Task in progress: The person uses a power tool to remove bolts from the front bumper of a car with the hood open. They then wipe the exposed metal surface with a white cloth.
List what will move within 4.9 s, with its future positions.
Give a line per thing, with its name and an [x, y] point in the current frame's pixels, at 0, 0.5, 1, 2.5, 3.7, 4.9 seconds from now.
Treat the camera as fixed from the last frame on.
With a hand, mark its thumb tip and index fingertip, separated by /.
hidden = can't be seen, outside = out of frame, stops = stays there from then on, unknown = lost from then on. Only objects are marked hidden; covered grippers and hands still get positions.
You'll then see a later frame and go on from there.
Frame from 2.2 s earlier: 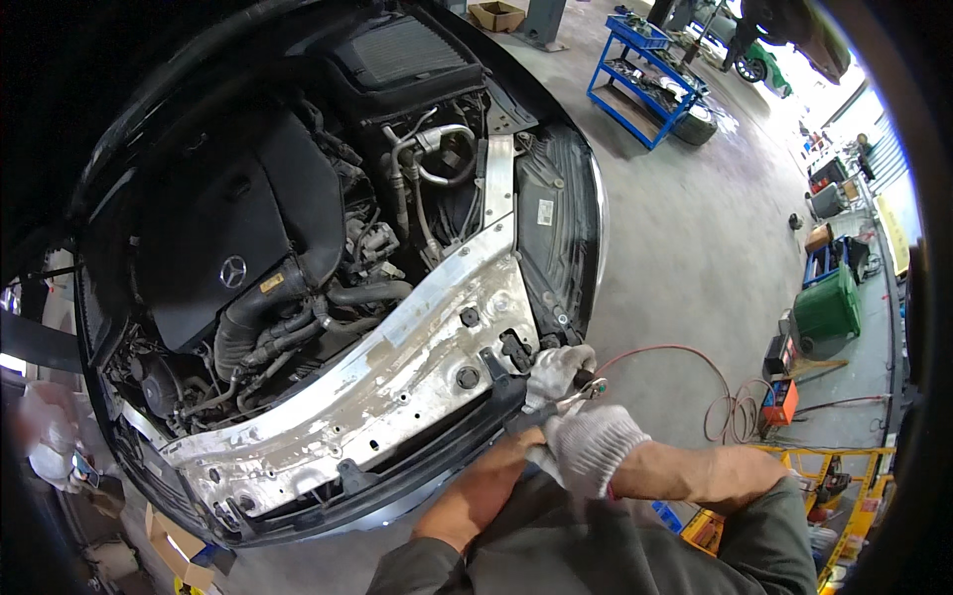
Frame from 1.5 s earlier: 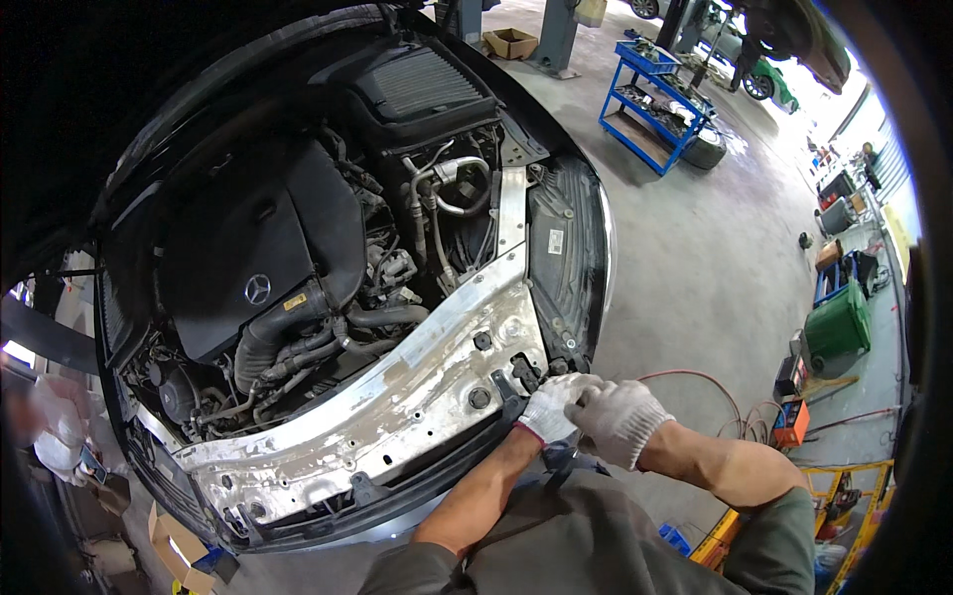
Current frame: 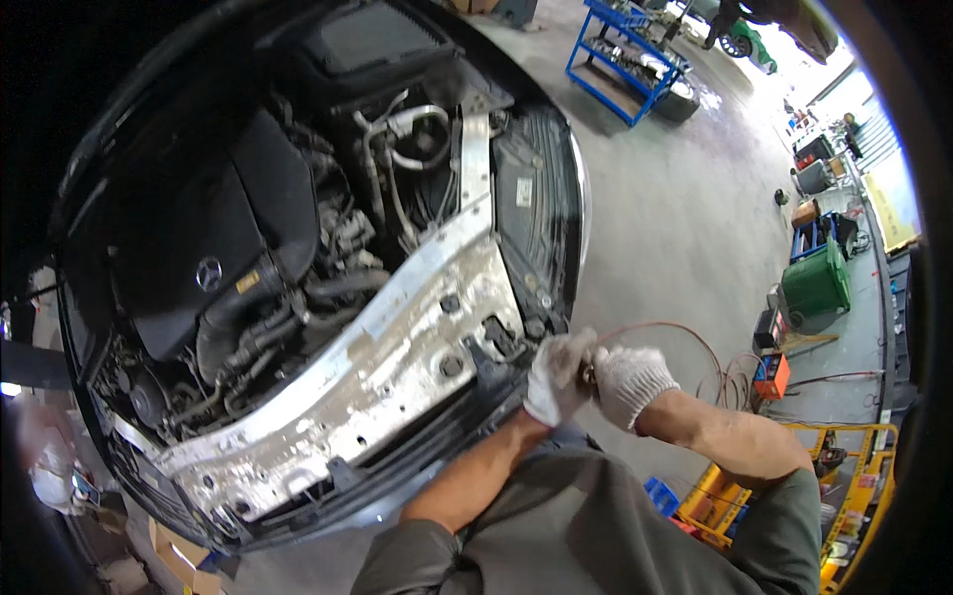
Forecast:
ratchet wrench with black socket and long bit: [588, 373] [595, 352] [594, 354] [588, 361] [590, 347] [578, 359]
left hand: [591, 366]/[592, 335] [600, 351]/[600, 326] [588, 343]/[585, 323] [590, 350]/[587, 334] [592, 343]/[590, 322] [574, 342]/[570, 316]
right hand: [597, 393]/[603, 372] [611, 362]/[607, 341] [605, 377]/[610, 360] [585, 382]/[602, 359] [593, 345]/[590, 333] [586, 372]/[589, 356]

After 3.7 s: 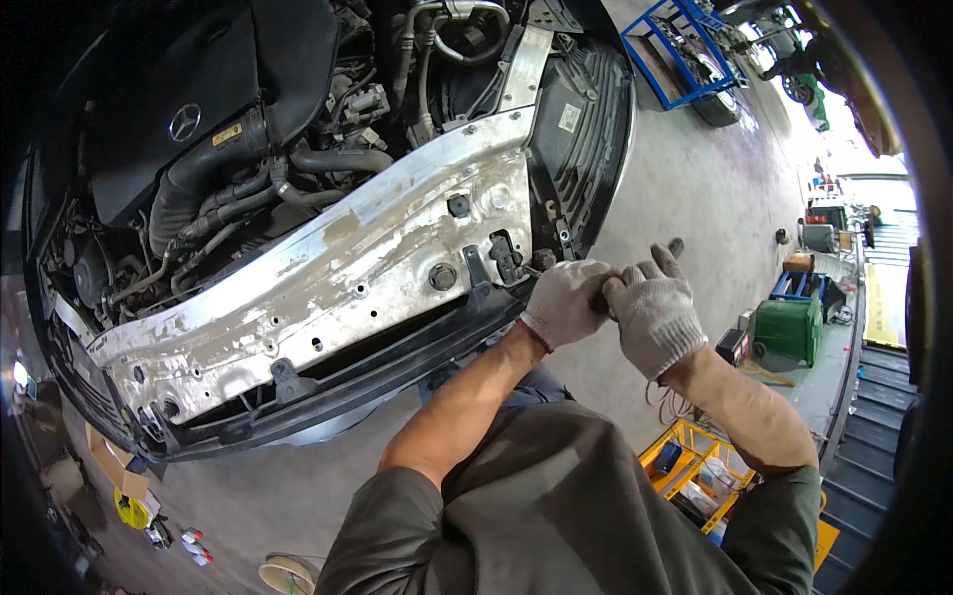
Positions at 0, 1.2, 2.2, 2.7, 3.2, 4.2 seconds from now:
ratchet wrench with black socket and long bit: [610, 297] [592, 307] [596, 299] [597, 297] [589, 310] [606, 306]
left hand: [607, 294]/[616, 271] [591, 286]/[597, 257] [600, 301]/[606, 280] [600, 289]/[605, 263] [599, 304]/[597, 275] [598, 301]/[611, 285]
right hand: [619, 297]/[618, 283] [600, 324]/[603, 307] [606, 311]/[609, 288] [596, 317]/[603, 293] [601, 313]/[604, 300] [589, 322]/[592, 300]

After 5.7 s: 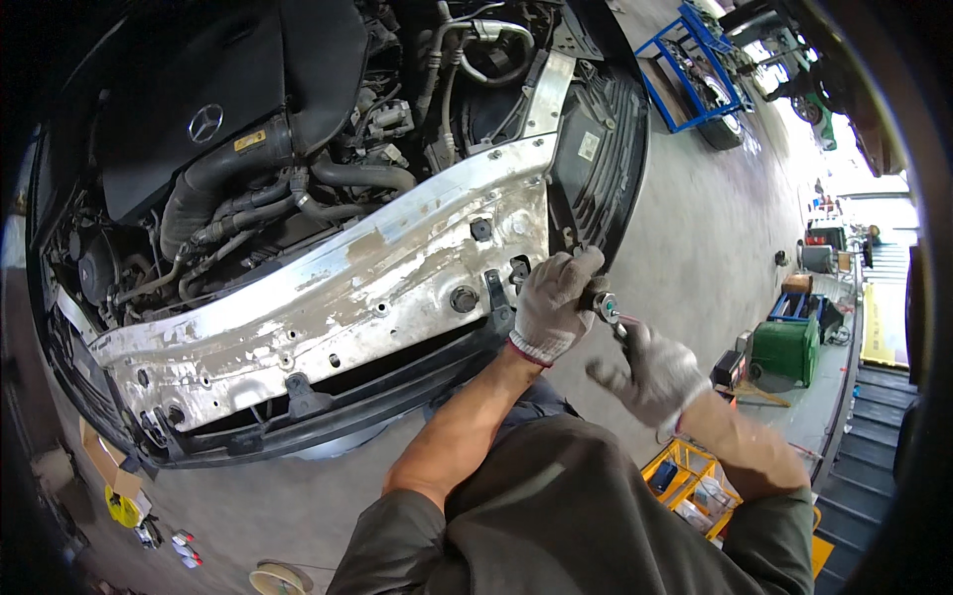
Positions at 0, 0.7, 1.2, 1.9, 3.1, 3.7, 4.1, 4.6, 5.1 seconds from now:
ratchet wrench with black socket and long bit: [609, 309] [614, 315] [625, 318] [606, 289] [615, 296] [599, 301] [601, 307] [605, 314] [617, 302]
left hand: [600, 288]/[600, 260] [599, 285]/[606, 268] [608, 291]/[606, 277] [583, 285]/[583, 272] [579, 286]/[588, 266] [575, 291]/[588, 277] [594, 294]/[593, 267] [601, 294]/[594, 274] [599, 295]/[600, 279]
right hand: [593, 371]/[623, 348] [613, 396]/[634, 379] [628, 394]/[634, 372] [628, 251]/[630, 224] [638, 299]/[637, 271] [591, 322]/[605, 302] [575, 334]/[584, 334] [597, 337]/[595, 312] [588, 324]/[593, 304]

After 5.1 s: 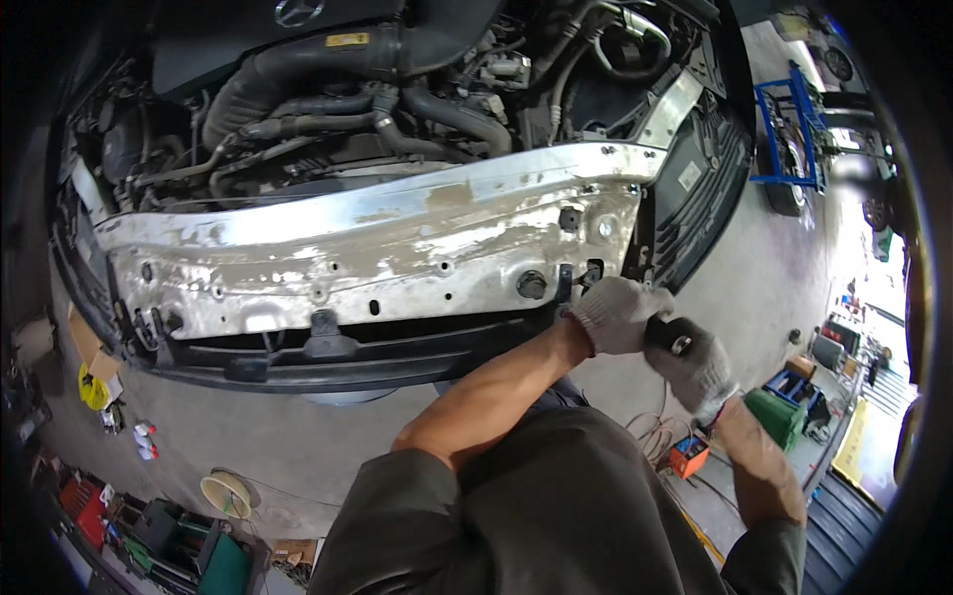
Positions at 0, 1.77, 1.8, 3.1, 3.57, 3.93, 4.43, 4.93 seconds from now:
ratchet wrench with black socket and long bit: [675, 341] [691, 401] [691, 402] [696, 271] [659, 189] [646, 171] [645, 154] [636, 169]
left hand: [658, 325]/[664, 311] [562, 283]/[558, 260] [561, 282]/[556, 260] [549, 165]/[518, 143] [551, 167]/[522, 145] [549, 170]/[524, 135] [633, 179]/[623, 127] [640, 174]/[618, 142]
right hand: [645, 354]/[653, 334] [683, 406]/[688, 378] [684, 407]/[688, 379] [687, 278]/[697, 254] [655, 202]/[656, 175] [653, 192]/[636, 157] [666, 174]/[657, 177] [638, 148]/[629, 130]

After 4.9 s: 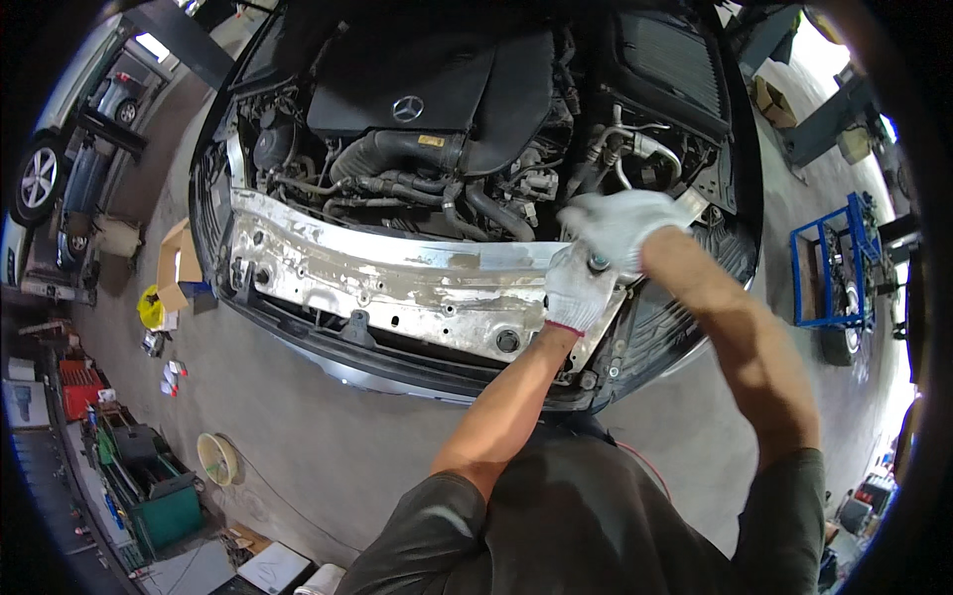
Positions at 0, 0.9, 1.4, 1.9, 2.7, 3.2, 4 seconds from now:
ratchet wrench with black socket and long bit: [597, 259] [636, 269] [653, 268] [645, 262] [617, 306] [633, 269] [640, 287]
left hand: [614, 270]/[598, 242] [637, 249]/[628, 236] [649, 267]/[635, 243] [644, 276]/[634, 253] [653, 285]/[644, 265] [644, 279]/[636, 259] [624, 282]/[627, 262]
right hand: [569, 231]/[586, 225] [623, 324]/[650, 332] [649, 290]/[678, 294] [657, 249]/[693, 267] [580, 305]/[606, 303] [616, 338]/[639, 348] [596, 277]/[603, 308]

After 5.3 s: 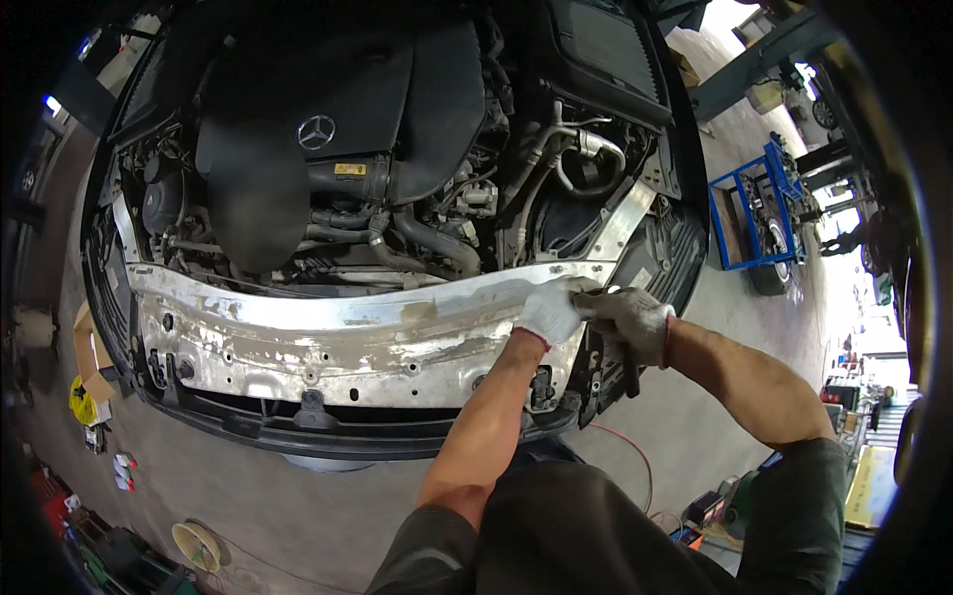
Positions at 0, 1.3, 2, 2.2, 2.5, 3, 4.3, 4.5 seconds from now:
ratchet wrench with black socket and long bit: [608, 309] [597, 299] [616, 310] [607, 305] [610, 307] [610, 312] [607, 293] [638, 291]
left hand: [594, 312]/[591, 284] [587, 311]/[598, 285] [608, 306]/[607, 291] [601, 297]/[600, 284] [602, 297]/[597, 282] [609, 306]/[606, 293] [546, 304]/[542, 261] [583, 318]/[585, 265]
right hand: [580, 302]/[583, 319] [583, 311]/[592, 313] [607, 324]/[610, 320] [601, 320]/[608, 312] [608, 321]/[609, 306] [590, 326]/[594, 317] [618, 306]/[624, 289] [618, 295]/[651, 289]

